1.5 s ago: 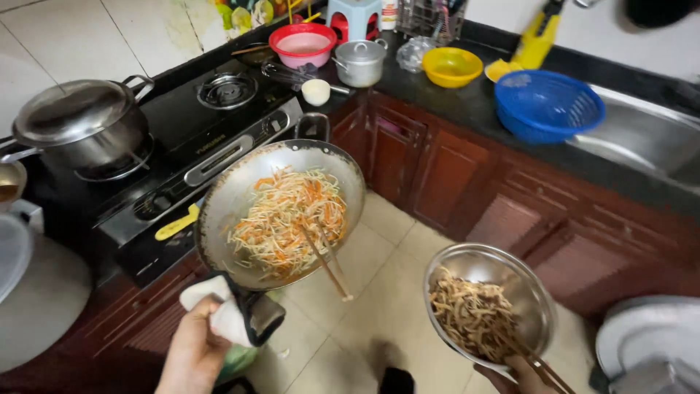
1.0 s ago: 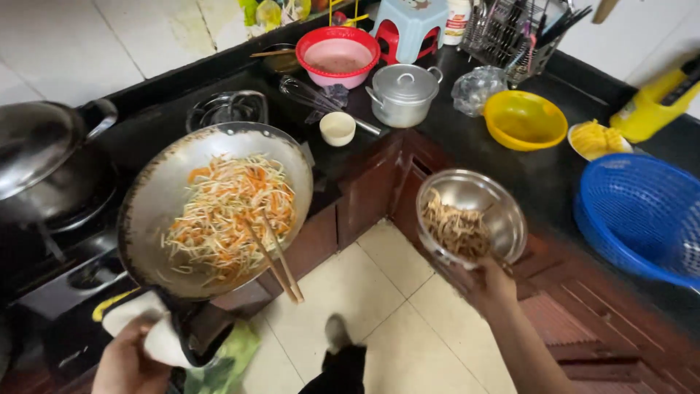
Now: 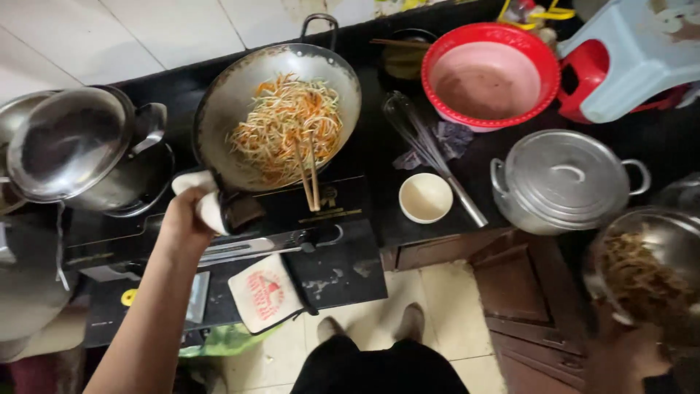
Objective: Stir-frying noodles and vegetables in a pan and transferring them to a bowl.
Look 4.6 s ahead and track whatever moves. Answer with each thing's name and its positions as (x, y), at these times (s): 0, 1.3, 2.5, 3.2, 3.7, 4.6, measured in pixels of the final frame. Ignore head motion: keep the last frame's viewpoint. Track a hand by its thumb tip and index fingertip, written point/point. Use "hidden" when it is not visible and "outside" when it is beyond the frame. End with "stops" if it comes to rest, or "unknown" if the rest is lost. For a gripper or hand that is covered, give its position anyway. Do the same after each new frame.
metal wok with two handles: (278, 118) (324, 80) (120, 57) stops
steel mixing bowl with purple base: (651, 274) hidden (616, 224) (616, 224) (629, 330) (231, 100)
pair of wooden chopsticks: hidden hidden (607, 269) (687, 378) outside (348, 109)
white pot holder with black trim and red print: (213, 202) (246, 160) (250, 299) (250, 267) stops
brown shredded meat strips: (643, 279) hidden (592, 229) (592, 229) (607, 316) (206, 111)
bean sprout and carrot stir-fry: (287, 126) (318, 95) (263, 134) stops
black stove knob: (305, 240) (347, 189) (300, 256) (300, 256) (300, 256) hidden
left hand: (204, 193)/(214, 182) (236, 143)/(245, 141) (256, 301)/(236, 282) (549, 304)/(545, 308) (543, 321)/(548, 317) (192, 166)/(198, 138)
right hand: (492, 251)/(483, 244) (338, 200)/(336, 211) (456, 300)/(462, 296) (699, 382)/outside outside (337, 103)/(341, 97)

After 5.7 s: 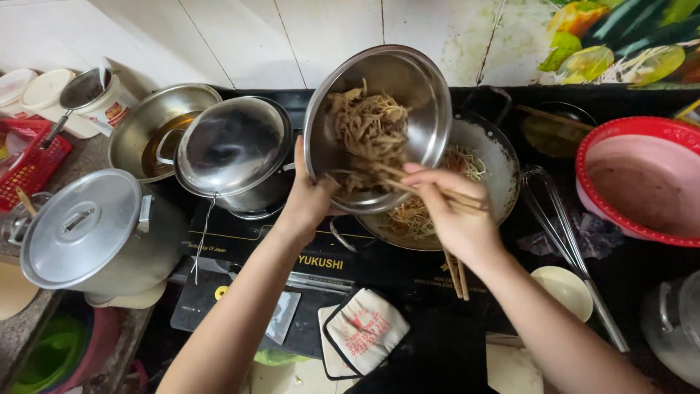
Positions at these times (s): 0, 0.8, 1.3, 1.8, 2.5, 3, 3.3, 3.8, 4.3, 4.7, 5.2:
steel mixing bowl with purple base: (377, 129) (399, 128) (412, 119) (367, 105) (390, 100) (388, 103) (390, 107) (387, 106) (380, 104) (391, 115) (392, 114)
pair of wooden chopsticks: (424, 187) (449, 175) (449, 194) (500, 181) (440, 179) (423, 176) (406, 192) (411, 218) (393, 226) (409, 199) (403, 206)
brown shredded meat strips: (369, 131) (396, 155) (399, 199) stops
left hand: (334, 185)/(304, 135) (348, 176)/(320, 112) (355, 172)/(335, 103) (316, 165)/(289, 104) (341, 167)/(332, 138) (340, 170)/(328, 136) (336, 168)/(311, 117) (331, 168)/(299, 108) (326, 167)/(294, 107) (328, 174)/(301, 110) (331, 171)/(303, 108)
right hand: (416, 188)/(404, 188) (436, 162)/(424, 168) (442, 182)/(433, 188) (514, 186)/(519, 176) (449, 179)/(443, 182) (417, 180)/(409, 184) (419, 205)/(406, 207) (407, 235)/(397, 234) (404, 242)/(394, 240) (411, 219)/(401, 219) (409, 212)/(398, 209)

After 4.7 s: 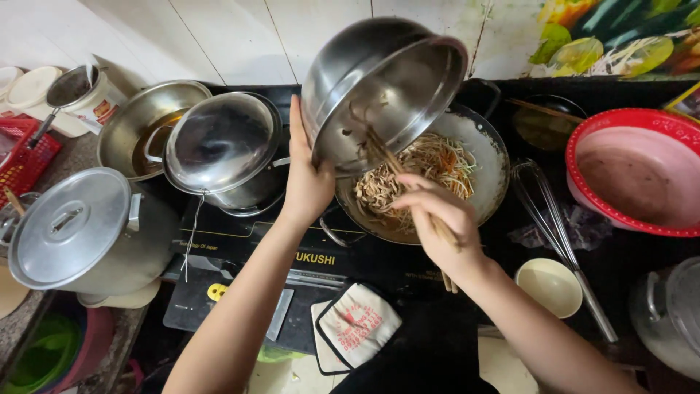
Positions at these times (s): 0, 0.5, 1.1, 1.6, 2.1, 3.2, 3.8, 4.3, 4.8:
steel mixing bowl with purple base: (383, 96) (384, 95) (382, 95) (352, 85) (361, 89) (390, 102) stops
pair of wooden chopsticks: (407, 183) (400, 190) (410, 200) (424, 197) (482, 169) (460, 191) (461, 188) (467, 197) (468, 190)
left hand: (323, 162)/(290, 97) (326, 159)/(291, 95) (324, 158)/(291, 92) (312, 146)/(269, 90) (307, 154)/(272, 91) (326, 164)/(299, 97) (328, 166)/(303, 102) (333, 163)/(305, 100) (336, 163)/(304, 100)
right hand: (408, 203)/(397, 204) (404, 196)/(392, 194) (412, 209)/(402, 203) (429, 225)/(414, 214) (482, 168)/(473, 159) (457, 205)/(445, 199) (456, 194)/(447, 191) (462, 200)/(452, 195) (464, 203)/(453, 201)

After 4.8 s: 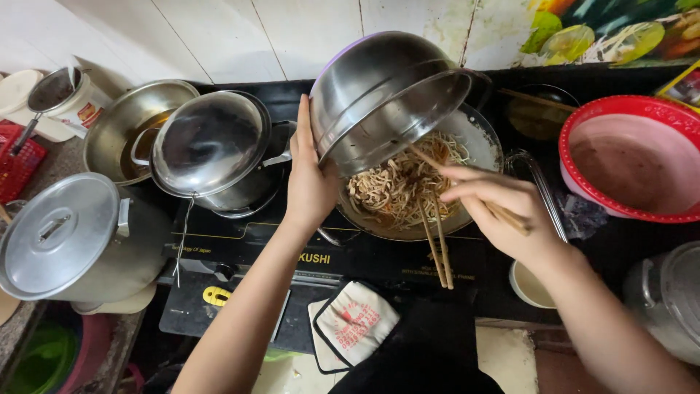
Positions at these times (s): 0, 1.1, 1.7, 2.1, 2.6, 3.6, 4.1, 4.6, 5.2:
steel mixing bowl with purple base: (388, 102) (393, 100) (390, 99) (368, 87) outside outside outside hidden hidden
pair of wooden chopsticks: (436, 241) (436, 241) (436, 241) (436, 241) (436, 241) (436, 241) (529, 242) (444, 203) (357, 164)
pair of wooden chopsticks: (465, 186) (449, 184) (462, 208) (517, 217) outside outside outside (666, 209) (686, 165)
bean sprout and carrot stir-fry: (421, 181) (421, 181) (421, 181) (421, 181) (421, 181) (421, 181) (421, 181) (421, 181) (475, 183)
left hand: (332, 162)/(299, 99) (336, 159)/(300, 97) (338, 162)/(296, 96) (330, 160)/(284, 101) (603, 364)/(606, 328) outside (579, 292)/(642, 266) (541, 201)/(541, 190) (368, 156)/(363, 157)
right hand: (461, 199)/(450, 197) (449, 206)/(441, 206) (450, 205)/(442, 211) (509, 217)/(498, 218) outside outside outside (666, 194)/(647, 183) outside

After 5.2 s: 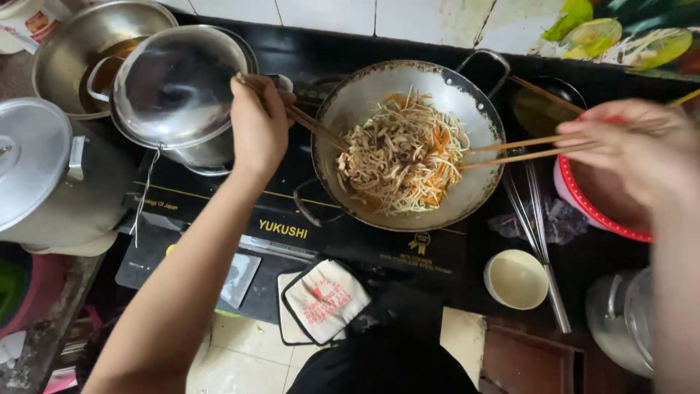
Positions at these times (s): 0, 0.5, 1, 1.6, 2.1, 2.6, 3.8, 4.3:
pair of wooden chopsticks: (295, 113) (322, 83) (330, 120) (301, 126) (320, 111) (336, 134) (327, 127) (338, 125)
pair of wooden chopsticks: (558, 146) (537, 123) (500, 159) (529, 161) (520, 136) (495, 154) (528, 136) (493, 155)
brown shredded meat strips: (385, 153) (399, 157) (398, 158) hidden hidden hidden hidden hidden
bean sprout and carrot stir-fry: (407, 153) (401, 153) (404, 153) (399, 155) (392, 150) (402, 147) (394, 153) (393, 149)
left hand: (277, 82)/(272, 83) (290, 57)/(286, 54) (306, 93)/(302, 93) (278, 96)/(275, 93) (286, 91)/(282, 87) (305, 112)/(302, 110) (283, 102)/(277, 96) (302, 108)/(300, 104)
right hand: (586, 121)/(583, 117) (555, 105)/(551, 108) (524, 146)/(524, 146) (560, 134)/(552, 137) (547, 125)/(543, 125) (516, 144)/(518, 144) (557, 123)/(548, 122) (516, 146)/(512, 149)

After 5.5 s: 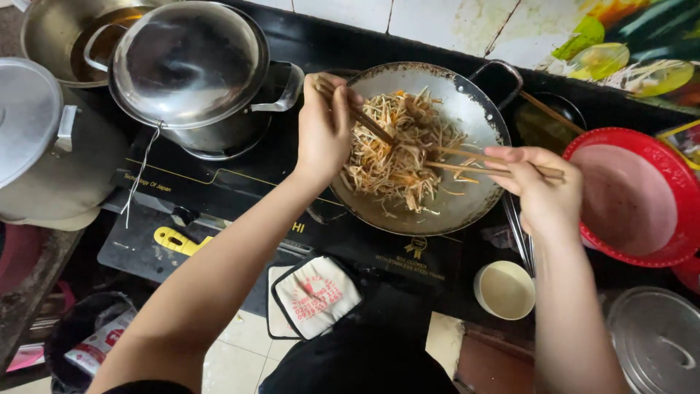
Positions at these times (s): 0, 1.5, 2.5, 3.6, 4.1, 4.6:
pair of wooden chopsticks: (359, 115) (336, 115) (295, 116) (304, 114) (346, 105) (311, 105)
pair of wooden chopsticks: (492, 165) (515, 185) (568, 174) (560, 146) (492, 137) (558, 142)
left hand: (341, 88)/(338, 85) (347, 109)/(347, 116) (295, 87)/(302, 99) (296, 93)/(312, 99) (340, 87)/(350, 95) (311, 87)/(322, 95)
right hand: (520, 157)/(514, 156) (533, 165)/(523, 157) (584, 147)/(580, 139) (570, 132)/(570, 132) (501, 129)/(505, 128) (568, 127)/(569, 125)

